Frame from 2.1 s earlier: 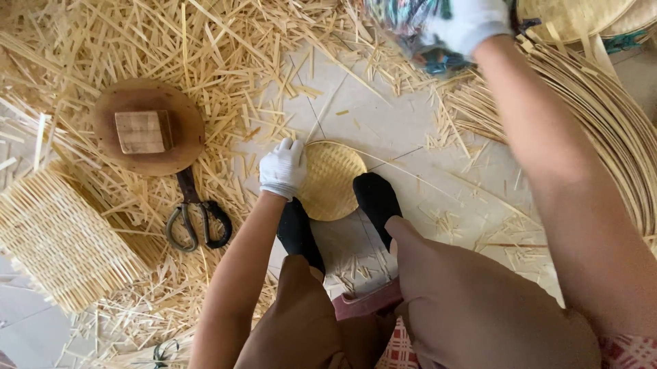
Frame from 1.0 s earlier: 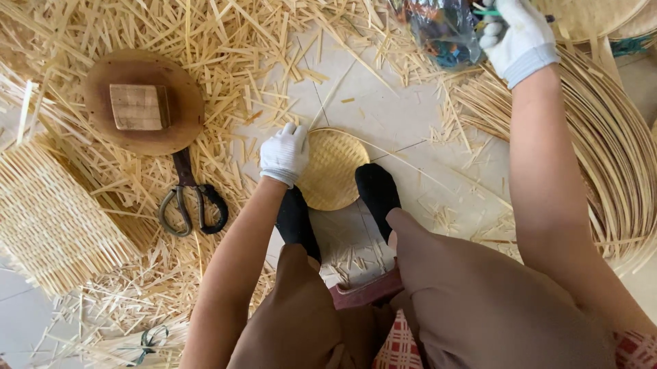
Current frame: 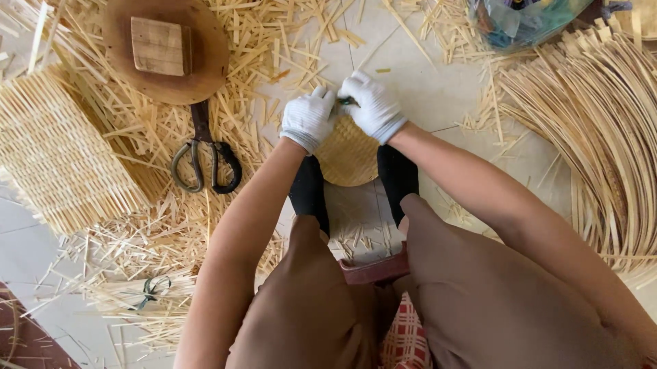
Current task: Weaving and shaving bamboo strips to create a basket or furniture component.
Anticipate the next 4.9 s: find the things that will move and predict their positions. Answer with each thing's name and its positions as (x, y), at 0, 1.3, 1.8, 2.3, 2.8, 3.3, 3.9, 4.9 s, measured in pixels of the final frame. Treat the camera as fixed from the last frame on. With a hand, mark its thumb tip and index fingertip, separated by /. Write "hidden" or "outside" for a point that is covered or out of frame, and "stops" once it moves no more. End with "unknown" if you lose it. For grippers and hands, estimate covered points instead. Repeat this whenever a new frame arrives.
round woven bamboo tray: (350, 146) (362, 126) (351, 137) (354, 136) (350, 128) (348, 131) (352, 121) (351, 134)
green plastic clip: (345, 101) (323, 160) (328, 179) (329, 179) (380, 168) (378, 170) (394, 150) hidden
long thin bamboo strip: hidden (365, 86) (350, 95) (356, 93) (347, 92) (348, 89) hidden hidden
left hand: (338, 110)/(330, 101) (321, 121)/(314, 123) (328, 104)/(320, 103) (340, 97)/(343, 89) (310, 135)/(304, 100) (323, 94)/(320, 94) (324, 90)/(333, 79) (338, 93)/(343, 80)
right hand: (340, 110)/(343, 92) (395, 91)/(394, 80) (366, 102)/(363, 90) (365, 95)/(369, 92) (373, 99)/(373, 86) (368, 95)/(370, 88) (368, 82)/(375, 74) (362, 94)/(362, 85)

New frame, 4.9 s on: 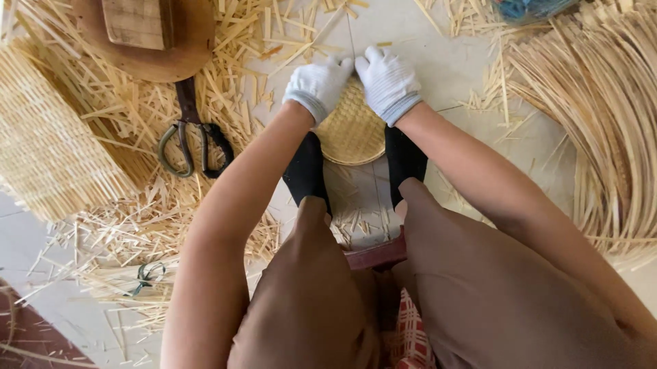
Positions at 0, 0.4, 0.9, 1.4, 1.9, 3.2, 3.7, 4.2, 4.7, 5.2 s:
round woven bamboo tray: (351, 121) (354, 132) (353, 130) (351, 131) (353, 128) (358, 52) (374, 53) (360, 92) (367, 97) (367, 116)
green plastic clip: hidden hidden hidden hidden hidden (420, 33) (444, 39) (404, 109) (375, 155) (348, 185)
left hand: (338, 77)/(342, 62) (321, 106)/(326, 93) (312, 115)/(329, 87) (325, 98)/(328, 90) (325, 96)/(325, 90) (310, 72)/(306, 53) (324, 85)/(323, 75) (318, 102)/(319, 65) (324, 107)/(324, 63) (305, 105)/(313, 79)
right hand: (363, 78)/(363, 68) (359, 91)/(366, 86) (354, 94)/(360, 79) (352, 87)/(356, 85) (359, 102)/(362, 83) (408, 51)/(408, 42) (422, 64)/(418, 60) (412, 60)/(408, 19) (415, 54)/(408, 44) (414, 65)/(407, 48)

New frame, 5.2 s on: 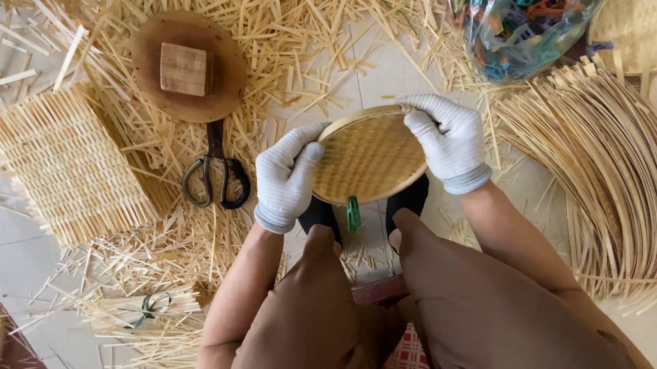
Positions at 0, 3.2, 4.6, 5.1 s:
wooden disc with block handle: (188, 68) (188, 68) (346, 154) (347, 148)
square woven bamboo mat: (72, 164) (72, 164) (340, 146) (342, 145)
left hand: (318, 144)/(325, 124) (81, 228)/(54, 222) (351, 175)/(358, 141) (351, 170)/(361, 135)
right hand: (408, 115)/(403, 101) (555, 101)/(550, 90) (388, 143)/(379, 136) (388, 143)/(381, 136)

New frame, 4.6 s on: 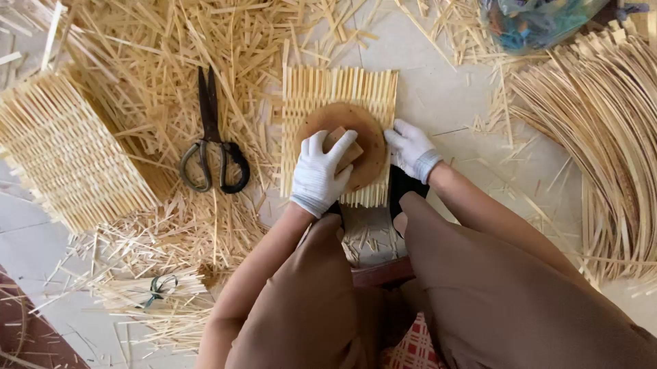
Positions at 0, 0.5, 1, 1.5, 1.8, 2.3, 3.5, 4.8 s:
left hand: (347, 168)/(354, 133) (347, 162)/(357, 126) (345, 160)/(357, 125) (344, 161)/(357, 125) (345, 160)/(354, 127) (328, 163)/(320, 134) (213, 164)/(212, 161) (213, 211)/(216, 212)
right hand: (387, 131)/(378, 124) (387, 131)/(380, 124) (387, 129)/(384, 128) (387, 129)/(383, 133) (399, 120)/(388, 117) (371, 139)/(364, 131) (365, 147)/(358, 133) (369, 142)/(360, 130)

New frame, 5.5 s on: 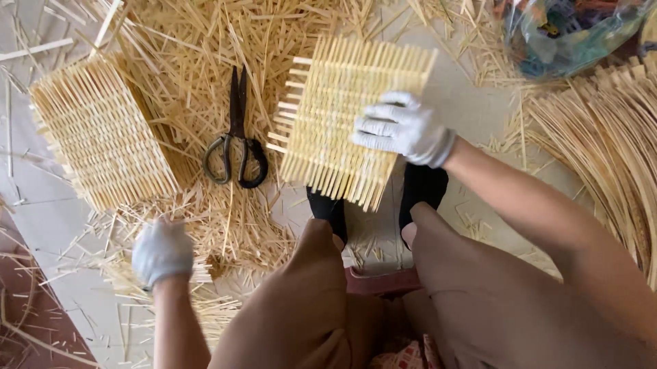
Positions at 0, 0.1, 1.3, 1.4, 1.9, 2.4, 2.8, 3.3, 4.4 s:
square woven bamboo mat: (352, 121) (357, 122) (362, 119) (361, 117) (366, 112) (367, 109) (369, 121) (371, 115) (378, 128)
left hand: (174, 222)/(171, 236) (235, 162)/(244, 168) (344, 111)/(337, 67) (344, 111)/(337, 67) (336, 116)/(355, 92) (353, 168)/(360, 107) (348, 171)/(366, 117) (380, 183)/(384, 133) (380, 183)/(385, 131)
right hand: (370, 136)/(354, 136) (384, 137)/(360, 139) (389, 148)/(393, 61) (388, 147)/(391, 64) (388, 147)/(387, 98) (391, 162)/(386, 105) (399, 162)/(389, 111) (382, 159)/(390, 122) (382, 104)/(404, 81)

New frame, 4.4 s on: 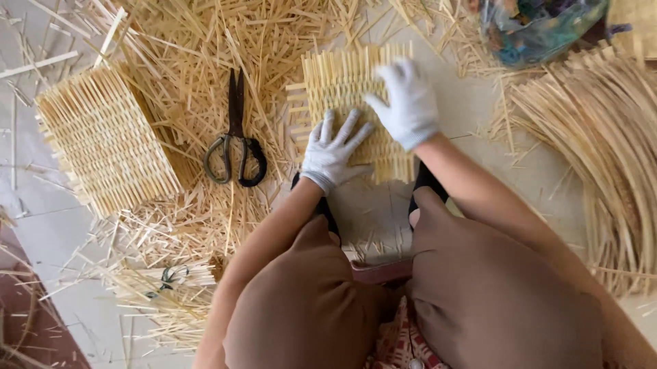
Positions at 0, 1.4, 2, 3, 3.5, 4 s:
left hand: (372, 174)/(371, 124) (336, 142)/(347, 119) (337, 143)/(347, 123) (323, 68)/(314, 50) (249, 9)/outside (236, 70)/(249, 72)
right hand: (365, 98)/(380, 73) (379, 116)/(393, 103) outside outside (388, 11)/(389, 1) outside

